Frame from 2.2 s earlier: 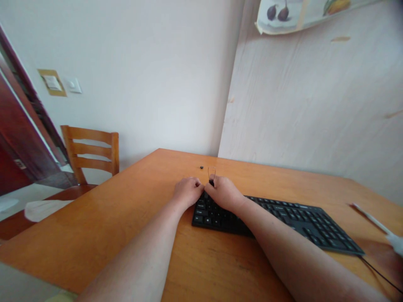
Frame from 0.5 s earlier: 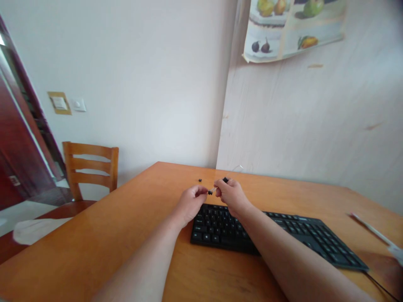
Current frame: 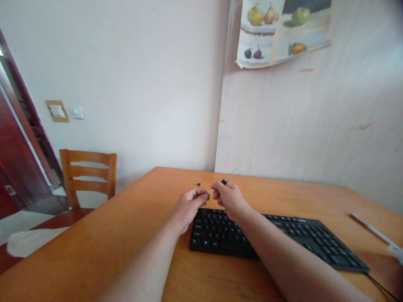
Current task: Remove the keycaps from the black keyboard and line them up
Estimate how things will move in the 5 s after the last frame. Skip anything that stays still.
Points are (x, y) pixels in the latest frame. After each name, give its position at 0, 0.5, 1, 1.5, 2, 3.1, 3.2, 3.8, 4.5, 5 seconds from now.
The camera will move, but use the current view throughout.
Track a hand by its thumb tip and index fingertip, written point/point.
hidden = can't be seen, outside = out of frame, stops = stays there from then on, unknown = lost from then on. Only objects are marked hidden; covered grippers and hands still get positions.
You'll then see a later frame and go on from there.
wire keycap puller with black handle: (224, 182) (226, 180) (215, 190) (217, 190) (219, 188) (213, 181) (211, 181) (208, 182) stops
black keycap: (208, 195) (205, 194) (202, 190) (203, 189) (205, 187) (207, 184) (205, 184) (203, 185) stops
left hand: (209, 195)/(209, 195) (206, 195)/(207, 194) (202, 192)/(204, 189) (200, 191)/(203, 188) (200, 191)/(200, 194) (198, 197)/(199, 202) stops
right hand: (214, 185)/(214, 189) (215, 179)/(214, 183) (206, 192)/(205, 190) (207, 191)/(205, 191) (209, 189)/(208, 189) (210, 185)/(209, 185) (209, 185)/(208, 185) (205, 186)/(205, 185) stops

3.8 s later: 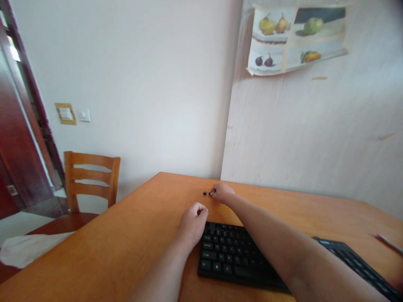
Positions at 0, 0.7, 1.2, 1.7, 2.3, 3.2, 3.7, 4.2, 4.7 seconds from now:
wire keycap puller with black handle: (215, 190) (214, 191) (214, 190) (214, 191) (221, 184) (260, 201) (255, 202) (243, 205) (239, 208)
left hand: (206, 210)/(207, 215) (207, 210)/(207, 216) (207, 210)/(208, 216) (207, 211)/(207, 216) (207, 211)/(207, 215) (208, 212)/(209, 217) (210, 214)/(210, 219) (212, 215)/(211, 219) (212, 216)/(212, 220)
right hand: (212, 195)/(212, 194) (211, 195)/(211, 194) (211, 195)/(211, 194) (211, 195)/(211, 195) (215, 188)/(216, 190) (247, 202)/(250, 205) (244, 200)/(247, 208) (234, 204)/(236, 213) (231, 207)/(234, 217)

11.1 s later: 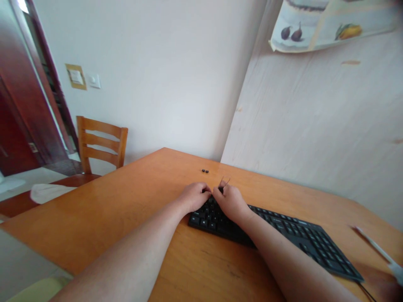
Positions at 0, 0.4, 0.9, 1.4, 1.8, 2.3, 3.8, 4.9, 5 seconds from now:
wire keycap puller with black handle: (221, 190) (228, 186) (227, 186) (221, 190) (222, 188) (222, 185) (223, 184) (226, 188) (226, 188)
right hand: (216, 190)/(218, 195) (222, 188)/(222, 193) (220, 187)/(220, 194) (214, 191)/(218, 196) (214, 189)/(218, 197) (214, 187)/(219, 196) (220, 186)/(220, 189) (222, 186)/(223, 189) (224, 187)/(224, 189)

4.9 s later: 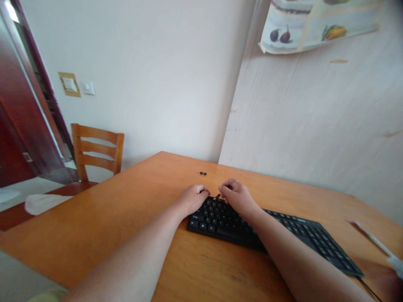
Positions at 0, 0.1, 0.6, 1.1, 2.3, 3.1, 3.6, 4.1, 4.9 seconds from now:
right hand: (220, 188)/(221, 191) (221, 189)/(222, 191) (221, 187)/(223, 191) (216, 187)/(220, 194) (214, 190)/(217, 194) (220, 190)/(220, 193) (223, 190)/(224, 192) (222, 189)/(223, 192) (213, 192)/(214, 196)

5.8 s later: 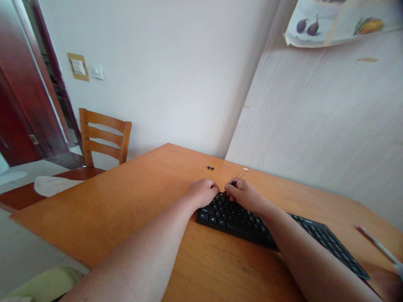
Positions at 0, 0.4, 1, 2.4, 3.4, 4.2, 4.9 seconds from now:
wire keycap puller with black handle: (234, 184) (237, 183) (239, 184) (239, 183) (242, 179) (236, 182) (235, 184)
left hand: (217, 189)/(218, 192) (217, 189)/(219, 192) (217, 189)/(219, 192) (220, 193)/(220, 192) (220, 177)/(220, 176) (223, 181)/(220, 172) (222, 179)/(220, 173)
right hand: (226, 188)/(227, 191) (230, 186)/(230, 191) (233, 183)/(234, 187) (237, 178)/(236, 181) (232, 176)/(231, 178) (225, 180)/(225, 186) (225, 183)/(224, 183)

